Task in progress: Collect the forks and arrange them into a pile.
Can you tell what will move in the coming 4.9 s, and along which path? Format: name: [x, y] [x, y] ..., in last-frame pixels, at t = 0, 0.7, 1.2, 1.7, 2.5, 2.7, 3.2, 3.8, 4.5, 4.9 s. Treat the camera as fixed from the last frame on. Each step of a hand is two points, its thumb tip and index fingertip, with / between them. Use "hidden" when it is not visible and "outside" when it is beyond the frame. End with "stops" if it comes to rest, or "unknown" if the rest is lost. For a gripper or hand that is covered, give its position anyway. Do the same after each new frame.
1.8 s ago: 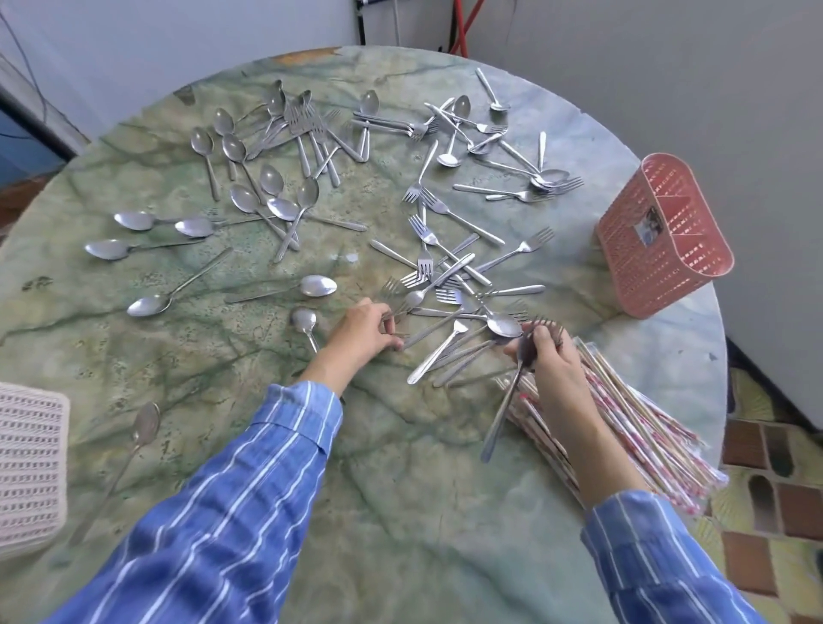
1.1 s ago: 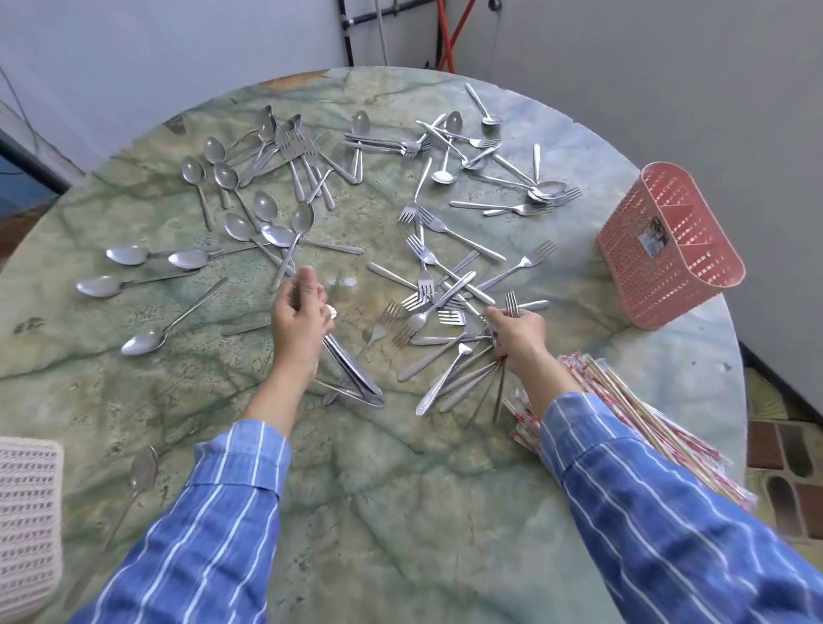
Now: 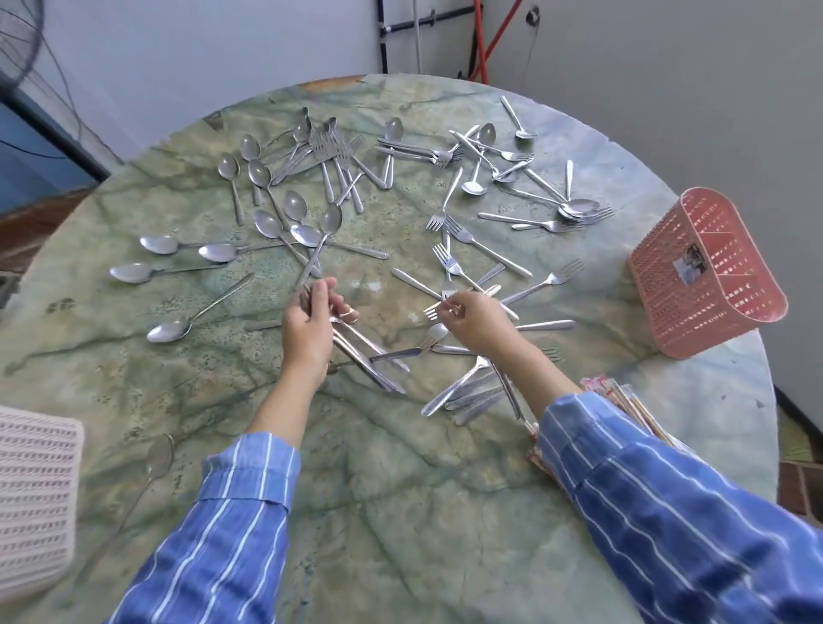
bunch of steel forks: [350, 345] [318, 412] [382, 434] [440, 485] [433, 543] [475, 525] [500, 505] [513, 542] [515, 549] [515, 549]
bunch of steel forks: [499, 373] [457, 319] [497, 349] hidden hidden hidden hidden hidden hidden hidden
left hand: [318, 282]/[333, 284] [253, 357]/[272, 362] [364, 339]/[388, 351] [410, 379]/[480, 403] [447, 491]/[459, 513] [488, 521]/[489, 511] [536, 515]/[512, 485] [556, 535]/[512, 500] [492, 358]/[485, 358] [504, 341]/[488, 336]
right hand: [442, 310]/[442, 309] [429, 297]/[433, 295] [510, 267]/[499, 251] [423, 409]/[426, 421] [464, 541]/[464, 516] [470, 609]/[490, 539] [548, 595]/[546, 571] [558, 601]/[561, 565] [571, 360]/[567, 350] [561, 363]/[571, 373]

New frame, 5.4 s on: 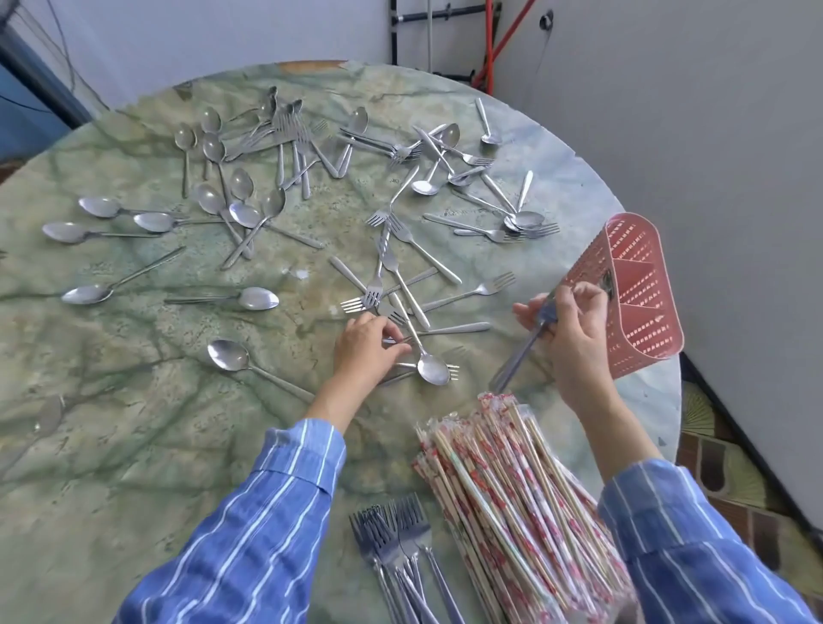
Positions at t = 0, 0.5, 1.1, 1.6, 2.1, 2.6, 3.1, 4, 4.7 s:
bunch of steel forks: [396, 341] [355, 328] [327, 355] [321, 321] [324, 325] [351, 288] [299, 273] [364, 309] [316, 265]
bunch of steel forks: [525, 345] [496, 377] [517, 375] [522, 346] [473, 394] [483, 378] [507, 313] [516, 295] [479, 280]
steel fork: [469, 293] [469, 293] [469, 293] [469, 293] [469, 293] [469, 293] [468, 295] [490, 276] hidden
left hand: [409, 345]/[397, 339] [380, 320]/[362, 333] [303, 316]/[307, 325] [263, 283]/[283, 285] [354, 258]/[333, 268] [368, 294]/[350, 297] [254, 228]/[263, 223] [384, 326]/[396, 308] [320, 197]/[319, 199]
right hand: [561, 289]/[564, 295] [453, 363]/[483, 379] [490, 319]/[490, 335] [523, 269]/[506, 293] [450, 357]/[464, 362] [472, 321]/[475, 323] [523, 277]/[516, 269] [532, 246]/[532, 252] [477, 227]/[485, 229]

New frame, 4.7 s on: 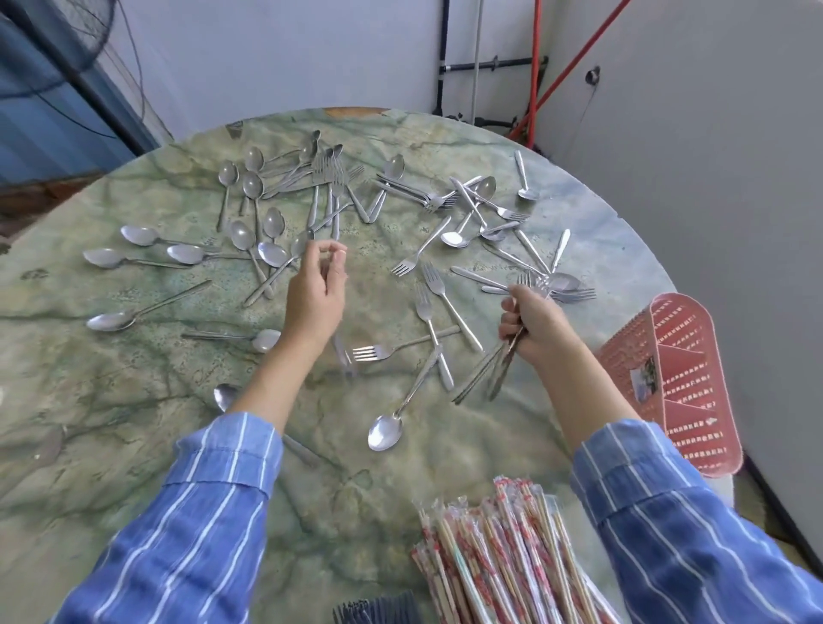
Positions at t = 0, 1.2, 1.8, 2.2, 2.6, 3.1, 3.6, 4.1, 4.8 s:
bunch of steel forks: [332, 322] [318, 337] [322, 426] [326, 460] [205, 589] outside outside outside outside
bunch of steel forks: [504, 347] [418, 323] [426, 352] [412, 484] [404, 585] outside outside outside outside
left hand: [343, 253]/[343, 254] [279, 273]/[298, 276] [296, 342]/[315, 362] [295, 373]/[314, 366] [150, 494]/[176, 515] outside outside outside outside
right hand: [506, 291]/[514, 294] [410, 337]/[418, 336] [380, 344]/[414, 330] [315, 422]/[326, 449] [312, 500]/[332, 527] outside outside outside outside

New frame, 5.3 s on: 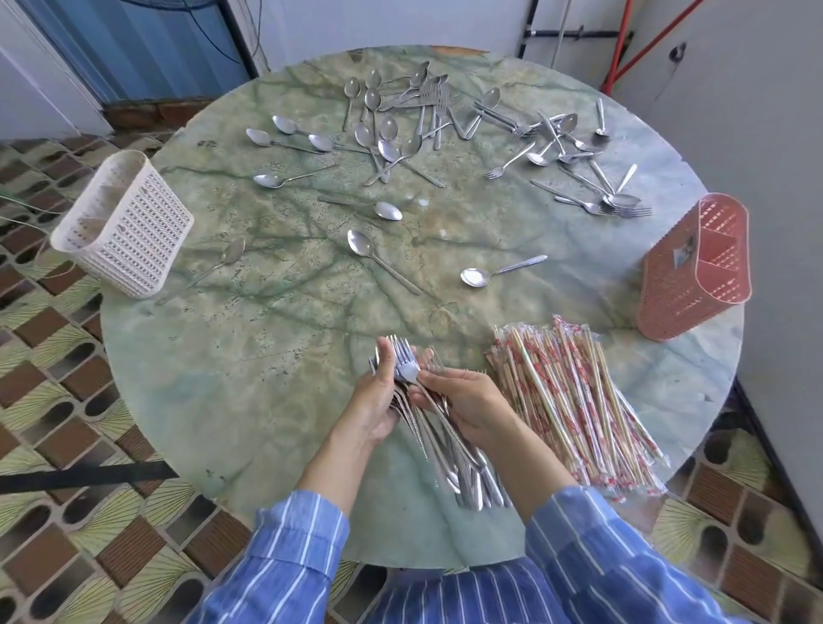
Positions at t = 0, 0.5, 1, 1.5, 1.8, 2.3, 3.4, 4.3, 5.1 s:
bunch of steel forks: [478, 466] [478, 466] [478, 466] [478, 466] [478, 466] [472, 426] [439, 421] [426, 399] [426, 399]
bunch of steel forks: [414, 414] [395, 431] [417, 439] [426, 420] [432, 421] [438, 431] [428, 417] [567, 385] hidden
left hand: [391, 334]/[426, 353] [399, 347]/[400, 365] [426, 363]/[427, 376] [434, 371]/[432, 372] [423, 392]/[424, 370] [420, 388]/[411, 363] [436, 402]/[441, 386] [693, 216]/[705, 214] [613, 220]/[596, 203]
right hand: [417, 378]/[411, 379] [462, 380]/[456, 385] [423, 393]/[420, 385] [427, 468]/[429, 414] [441, 490]/[449, 423] [479, 460]/[477, 428] [473, 424]/[455, 394] [816, 179]/[787, 169] [643, 209]/[649, 206]

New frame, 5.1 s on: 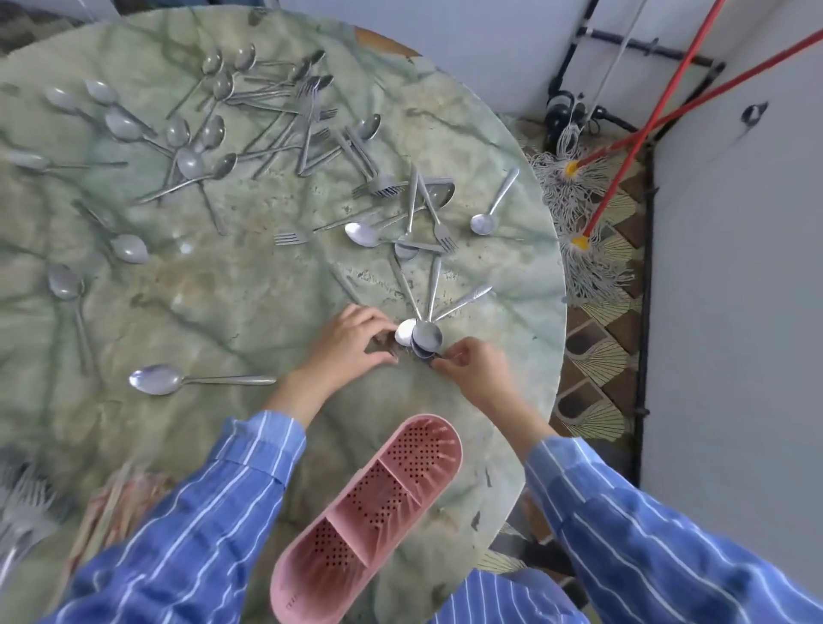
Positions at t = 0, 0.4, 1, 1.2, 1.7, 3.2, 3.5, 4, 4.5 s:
bunch of steel forks: [373, 322] [349, 324] [384, 253] [437, 263] [456, 264] [419, 206] [417, 204] [371, 235] [300, 253]
bunch of steel forks: hidden [415, 394] [533, 212] [538, 191] [531, 161] [394, 107] [380, 94] [371, 148] [376, 153]
left hand: [396, 360]/[394, 326] [365, 322]/[366, 318] [431, 190]/[424, 191] [442, 203]/[454, 229] [463, 240]/[457, 250] [409, 211]/[405, 227] [369, 202]/[374, 221] [305, 200]/[314, 213] [283, 230]/[277, 252]
right hand: [432, 363]/[446, 361] [454, 377]/[467, 385] [496, 181]/[501, 179] [496, 174]/[489, 168] [492, 159]/[488, 156] [357, 112]/[373, 113] [335, 77]/[341, 83] [382, 163]/[363, 177] [394, 181]/[376, 184]

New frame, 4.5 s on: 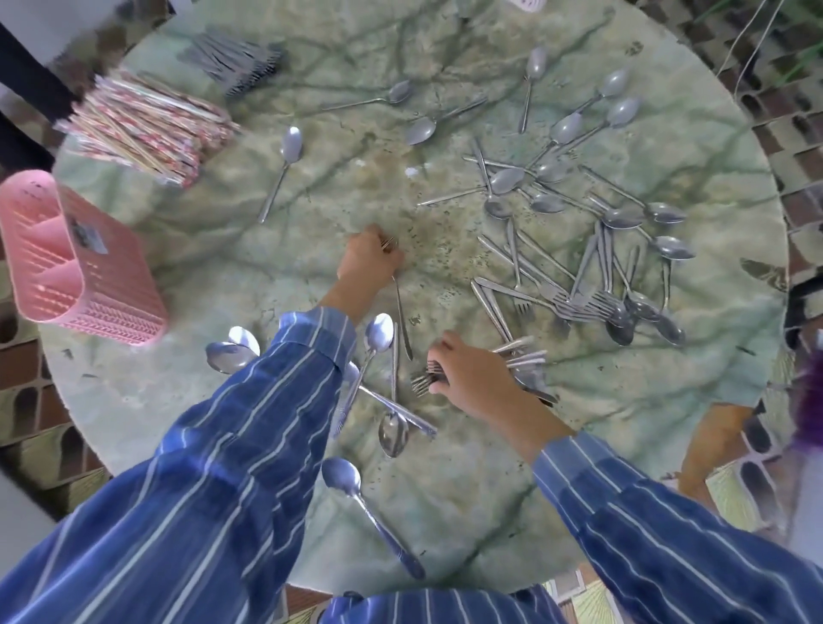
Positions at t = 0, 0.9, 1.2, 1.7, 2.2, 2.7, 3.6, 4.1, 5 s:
bunch of steel forks: [373, 264] [445, 326] [552, 337] [668, 364] [663, 384] [551, 368] [524, 289] [546, 243] [478, 292]
bunch of steel forks: [476, 369] [542, 309] [627, 328] [738, 375] [729, 372] [618, 391] [647, 338] [628, 354] [725, 269]
left hand: [398, 250]/[380, 243] [504, 276]/[498, 271] [623, 283]/[604, 281] [673, 294]/[648, 314] [687, 319]/[670, 339] [535, 310]/[552, 306] [563, 295]/[565, 276] [589, 203]/[585, 190] [525, 314]/[531, 299]
right hand: [429, 381]/[434, 359] [553, 253]/[549, 252] [646, 269]/[647, 274] [709, 321]/[701, 327] [680, 300]/[665, 313] [610, 406]/[595, 381] [653, 291]/[643, 282] [616, 296]/[614, 305] [745, 191]/[714, 213]

